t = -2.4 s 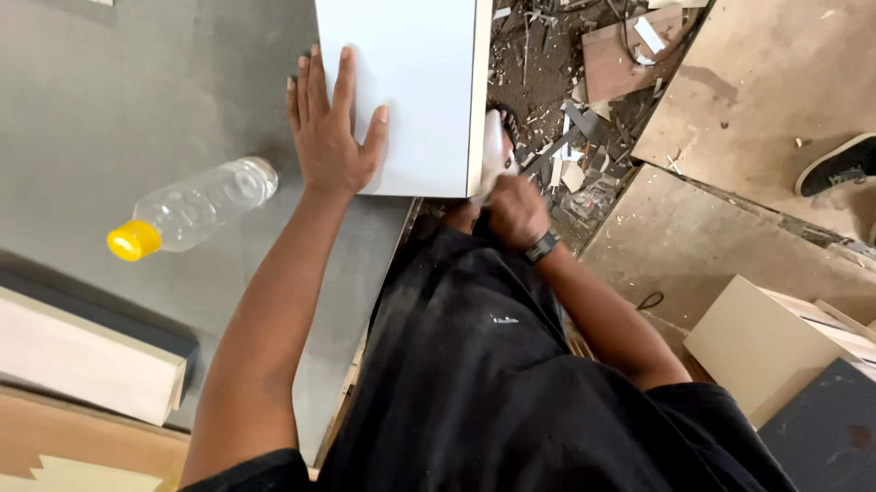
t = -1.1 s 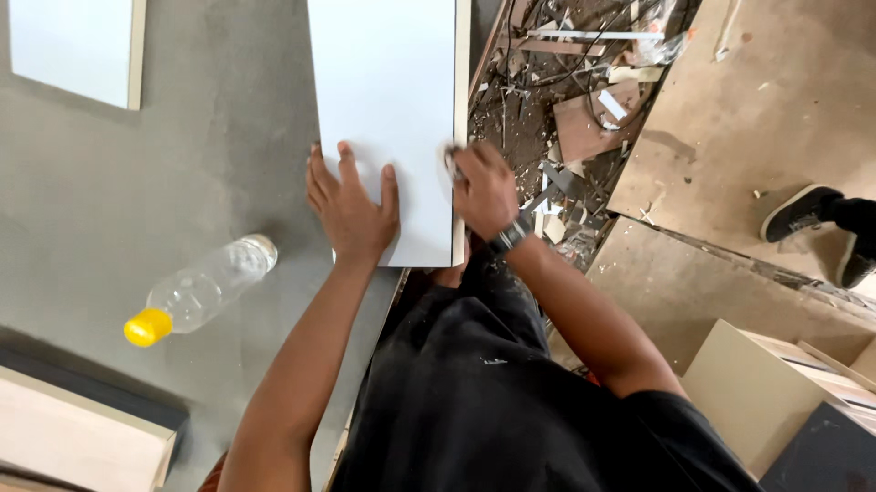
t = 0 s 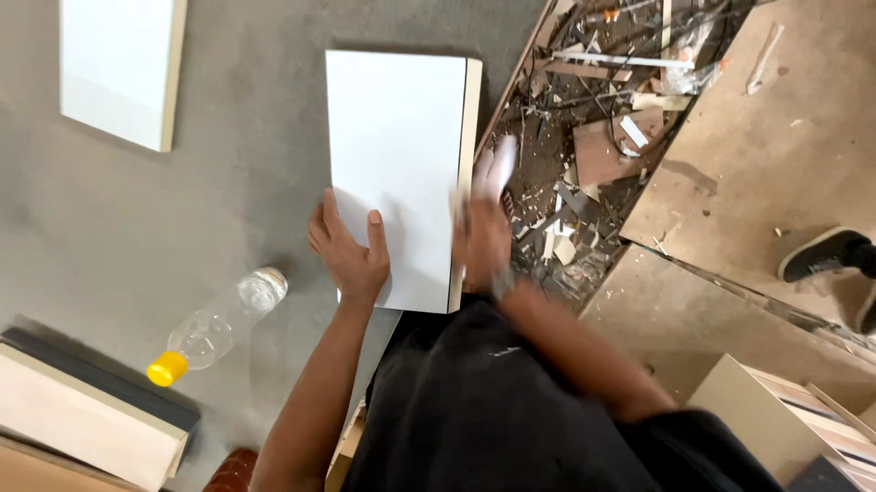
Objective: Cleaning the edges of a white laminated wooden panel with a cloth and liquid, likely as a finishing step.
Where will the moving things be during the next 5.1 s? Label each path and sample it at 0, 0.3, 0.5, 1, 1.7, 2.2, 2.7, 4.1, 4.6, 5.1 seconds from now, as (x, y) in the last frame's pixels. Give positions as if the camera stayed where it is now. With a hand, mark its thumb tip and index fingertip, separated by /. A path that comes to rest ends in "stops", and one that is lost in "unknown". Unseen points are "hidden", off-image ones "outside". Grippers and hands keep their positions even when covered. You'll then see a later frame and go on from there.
wide white laminated panel with plywood back: (400, 178) (397, 179) (424, 177) (429, 190) (444, 182) (449, 175) (452, 176) (456, 176) (467, 180) (465, 180)
white cloth: (493, 171) (457, 229) (462, 259) (564, 276) (513, 109) (537, 103) (539, 93) (544, 175) (585, 216) (563, 207)
left hand: (378, 215)/(330, 192) (373, 185)/(328, 176) (407, 143)/(374, 130) (448, 151)/(417, 134) (444, 142)/(417, 129) (448, 139)/(419, 127) (444, 141)/(417, 125) (448, 140)/(419, 125) stops
right hand: (457, 218)/(467, 203) (459, 236)/(459, 238) (426, 282)/(429, 272) (613, 244)/(614, 242) (522, 127)/(529, 129) (529, 110)/(534, 115) (532, 99)/(538, 109) (535, 241)/(540, 238) (548, 217)/(550, 225) (551, 222)/(556, 230)

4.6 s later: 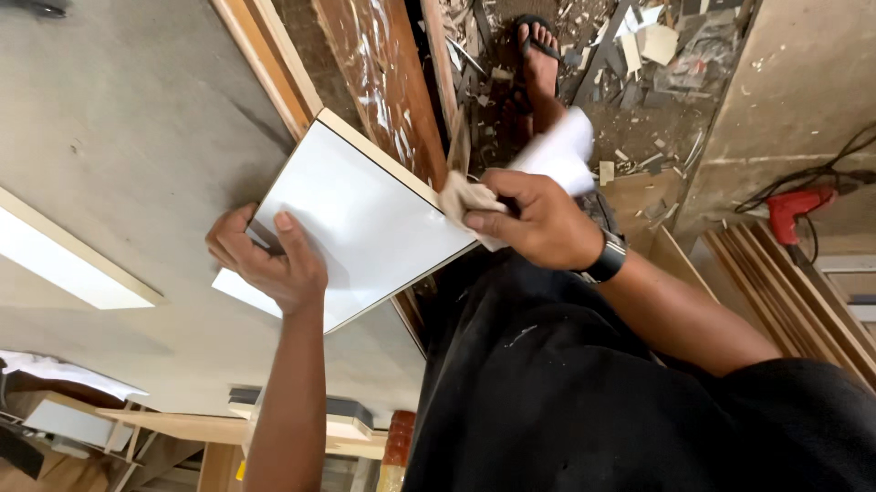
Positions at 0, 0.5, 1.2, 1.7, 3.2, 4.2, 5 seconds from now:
white cloth: (527, 171) (488, 177) (505, 173) (535, 188) (486, 176) (502, 173) (512, 192)
right hand: (470, 212)/(481, 216) (478, 215)/(492, 220) (490, 244)/(482, 235) (498, 227)/(504, 229) (479, 229)/(497, 228) (494, 234)/(501, 232) (456, 278)/(456, 267)

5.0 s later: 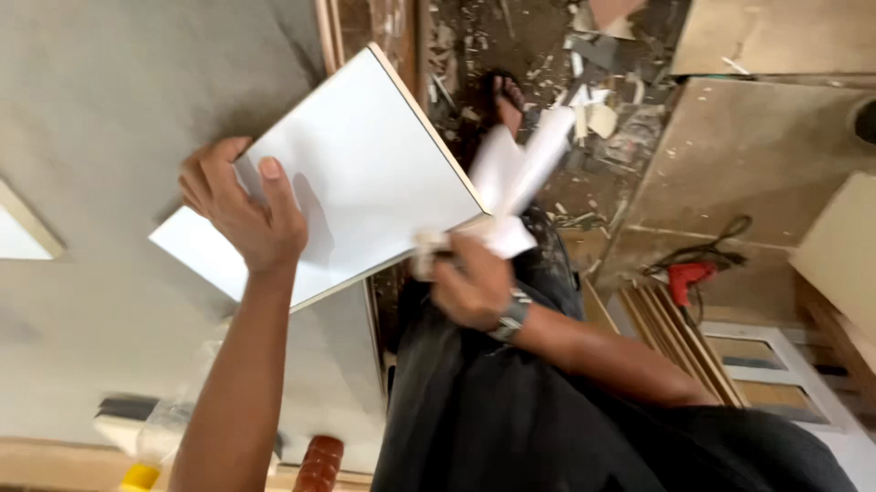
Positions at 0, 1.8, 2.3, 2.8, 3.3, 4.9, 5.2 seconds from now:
wide white laminated panel with plywood back: (335, 189) outside outside outside outside outside outside
white cloth: (504, 191) (347, 422) (321, 463) outside outside outside outside
left hand: (275, 163)/(247, 144) outside outside outside outside outside outside
right hand: (435, 269)/(436, 258) (314, 451)/(237, 386) (236, 481)/(225, 450) outside unknown

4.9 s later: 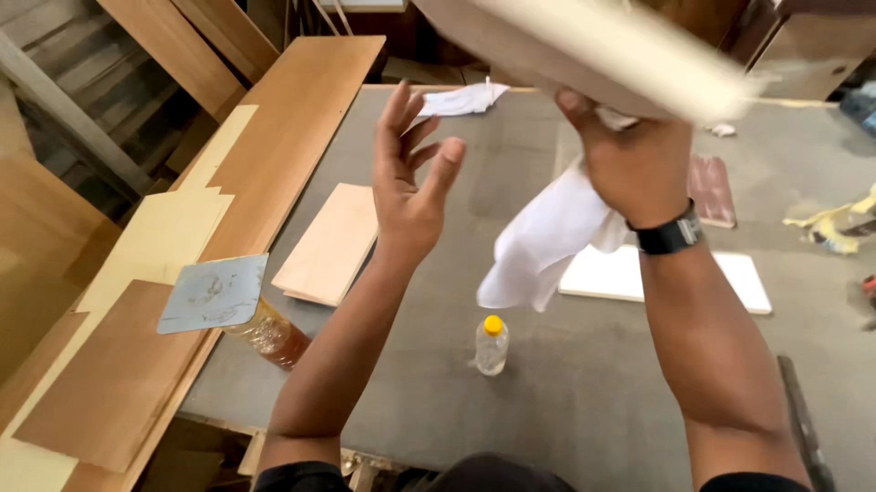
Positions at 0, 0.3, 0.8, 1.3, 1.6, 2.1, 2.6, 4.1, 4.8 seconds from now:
wide white laminated panel with plywood back: (589, 48) (546, 72) (409, 197) (338, 221) (384, 260) stops
narrow white laminated panel: (657, 277) (657, 277) (657, 277) (657, 277) (657, 277) (670, 251) (667, 270) (557, 419) (574, 394)
white cloth: (547, 239) (553, 261) (644, 397) outside (675, 476) (714, 396) (725, 349) (601, 477) (667, 480)
clear plastic bottle with yellow cap: (491, 346) (491, 346) (491, 346) (491, 346) (491, 346) (503, 355) (453, 323) (462, 311) (462, 311)
left hand: (453, 148)/(398, 92) (440, 173)/(430, 159) (382, 241)/(381, 244) (316, 266)/(309, 288) (384, 294)/(357, 278) (520, 372)/(505, 338) (475, 333)/(448, 311) (442, 407)/(443, 393) (468, 419)/(460, 393)
right hand: (573, 98)/(590, 71) (624, 90)/(635, 145) unknown

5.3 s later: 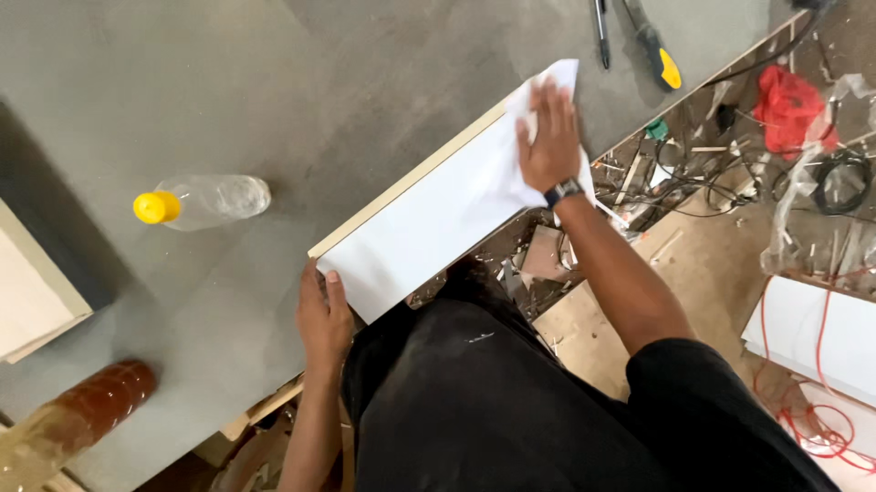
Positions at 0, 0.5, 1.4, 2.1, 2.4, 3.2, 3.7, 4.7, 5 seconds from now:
narrow white laminated panel: (441, 202) (452, 211) (454, 204) (513, 196) stops
white cloth: (534, 137) (480, 274) (575, 161) (655, 238) (540, 312) (440, 247) (436, 319) (477, 328) (476, 322)
clear plastic bottle with yellow cap: (205, 201) (205, 201) (205, 201) (205, 201) (208, 198) (344, 274) (401, 311) (419, 312) (428, 306)
left hand: (331, 274)/(313, 261) (338, 261)/(323, 260) (352, 275)/(322, 252) (296, 253)/(221, 244) (253, 202)/(174, 166) (371, 293)/(346, 244) (395, 343)/(400, 274) (441, 318)/(450, 290) (450, 312)/(454, 284)
right hand: (517, 131)/(527, 102) (463, 239)/(451, 219) (586, 147)/(599, 129) (694, 255)/(717, 268) (566, 305)/(567, 299) (417, 242)/(431, 234) (461, 326)/(456, 295) (504, 325)/(498, 316) (501, 317)/(496, 306)

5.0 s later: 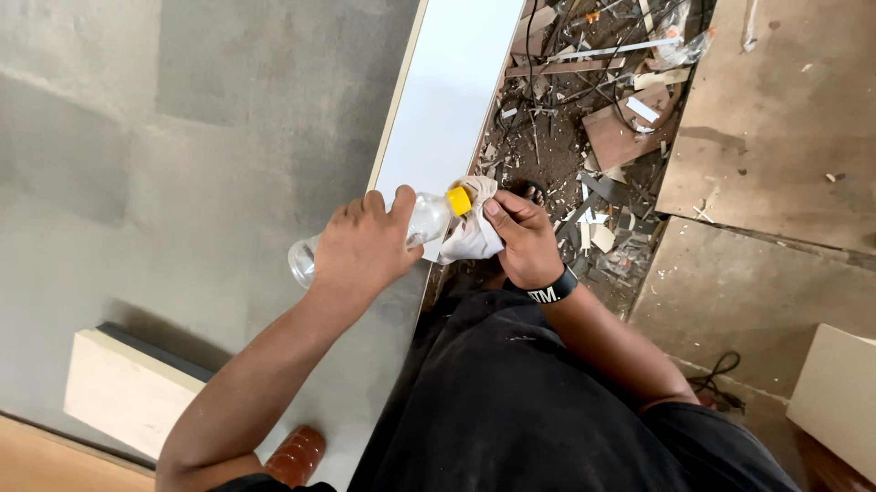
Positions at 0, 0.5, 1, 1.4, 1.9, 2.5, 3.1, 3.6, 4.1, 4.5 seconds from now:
narrow white laminated panel: (445, 98) (445, 98) (445, 98) (461, 101) (462, 86) (464, 85) (468, 92) (465, 96) (463, 90) (466, 87)
white cloth: (472, 225) (508, 213) (568, 195) (526, 167) (511, 111) (534, 81) (555, 20) outside (531, 64) (517, 153)
clear plastic bottle with yellow cap: (381, 235) (315, 173) (274, 155) stops
left hand: (421, 230)/(396, 203) (343, 172)/(299, 158) (339, 160)/(261, 172) (465, 177)/(410, 149) (472, 114)/(443, 62) (464, 107)/(441, 55) stops
right hand: (490, 205)/(480, 199) (544, 186)/(537, 184) (575, 183)/(572, 183) (533, 149)/(533, 144) (498, 125)/(495, 136) outside/(533, 22) (508, 76)/(504, 97) (526, 8)/(530, 32) outside (525, 64)/(521, 83)

